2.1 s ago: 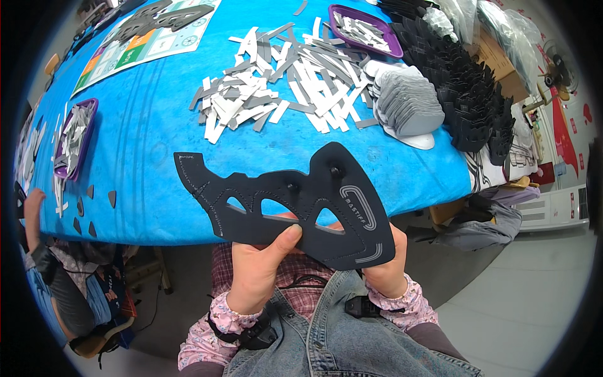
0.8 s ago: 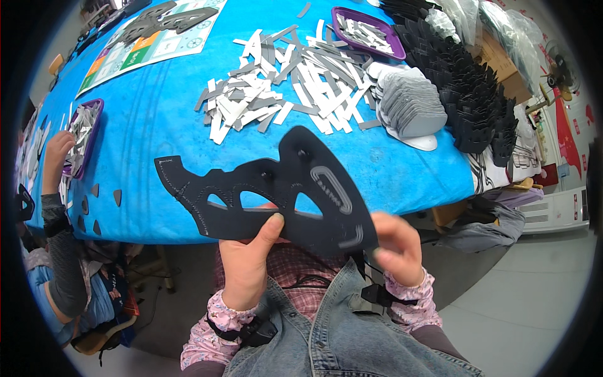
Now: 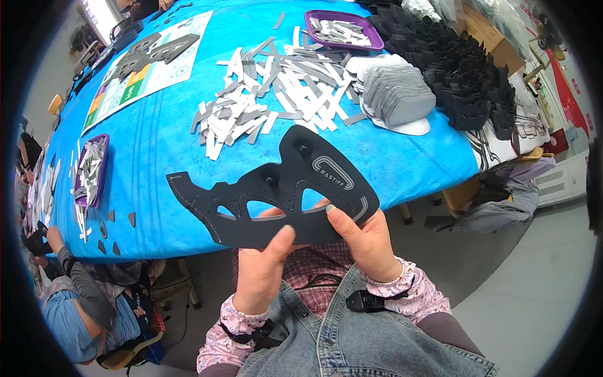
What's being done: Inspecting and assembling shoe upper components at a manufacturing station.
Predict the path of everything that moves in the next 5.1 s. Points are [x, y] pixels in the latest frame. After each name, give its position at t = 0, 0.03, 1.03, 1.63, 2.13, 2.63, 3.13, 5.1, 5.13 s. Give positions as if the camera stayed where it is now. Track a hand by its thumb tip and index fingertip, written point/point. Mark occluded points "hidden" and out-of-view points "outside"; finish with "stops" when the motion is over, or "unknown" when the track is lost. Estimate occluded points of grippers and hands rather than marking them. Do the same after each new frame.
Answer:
black shoe upper panel: [286, 198] [287, 198] [289, 206] [276, 208] [259, 212] [270, 215] [254, 221] [291, 206] [291, 206]
grey and white reinforcement strip: [273, 217] [273, 218] [275, 218] [271, 226] [267, 232] [267, 239] [266, 245] [274, 218] [273, 217]
left hand: [264, 218]/[283, 209] [273, 220]/[283, 209] [291, 228]/[288, 217] [271, 232]/[287, 218] [261, 225]/[275, 217] [276, 231]/[290, 218] [276, 243]/[283, 227] [295, 231]/[286, 216] [295, 230]/[286, 217]
right hand: [333, 212]/[321, 199] [338, 210]/[322, 197] [340, 236]/[327, 214] [308, 246]/[304, 231] [294, 249]/[293, 226] [308, 255]/[302, 230] [293, 262]/[290, 236] [343, 240]/[324, 213] [343, 240]/[325, 212]

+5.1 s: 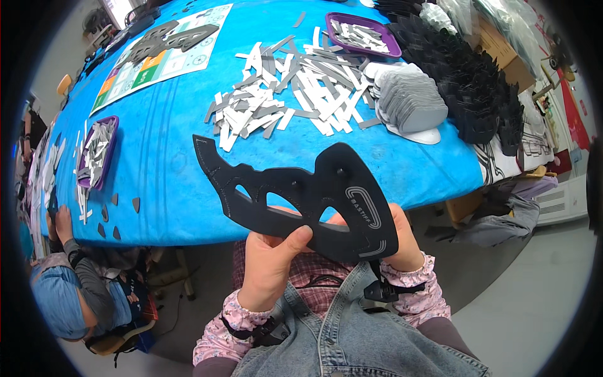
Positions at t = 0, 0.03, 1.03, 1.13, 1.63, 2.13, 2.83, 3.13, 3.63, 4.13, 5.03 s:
black shoe upper panel: [303, 203] [303, 203] [309, 207] [313, 210] [310, 204] [308, 203] [329, 221] [310, 209] [304, 202] [303, 198] [299, 182]
grey and white reinforcement strip: [285, 213] [285, 212] [292, 217] [294, 218] hidden hidden [304, 225] [287, 223] [282, 215] [281, 210] [280, 198]
left hand: [306, 227]/[297, 212] [306, 227]/[297, 213] [307, 225]/[311, 212] [310, 226]/[313, 214] [303, 220]/[308, 213] [303, 221]/[303, 213] [339, 267]/[337, 219] [336, 245]/[333, 212] [326, 232]/[329, 213] [322, 229]/[327, 213] [305, 209]/[302, 192]
right hand: [353, 239]/[335, 211] [353, 239]/[336, 211] [341, 229]/[332, 194] [342, 229]/[333, 198] [334, 242]/[332, 205] [335, 243]/[329, 214] [350, 259]/[343, 233] [351, 247]/[344, 219] [352, 235]/[348, 205] [351, 233]/[343, 201] [342, 208]/[338, 193]

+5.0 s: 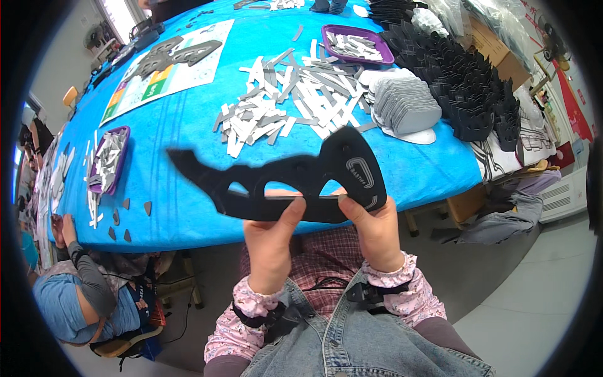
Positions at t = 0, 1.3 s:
grey and white reinforcement strip: [283, 196] [317, 179]
left hand: [306, 205]/[303, 190] [286, 209]/[279, 180]
right hand: [340, 204]/[337, 191] [338, 238]/[344, 200]

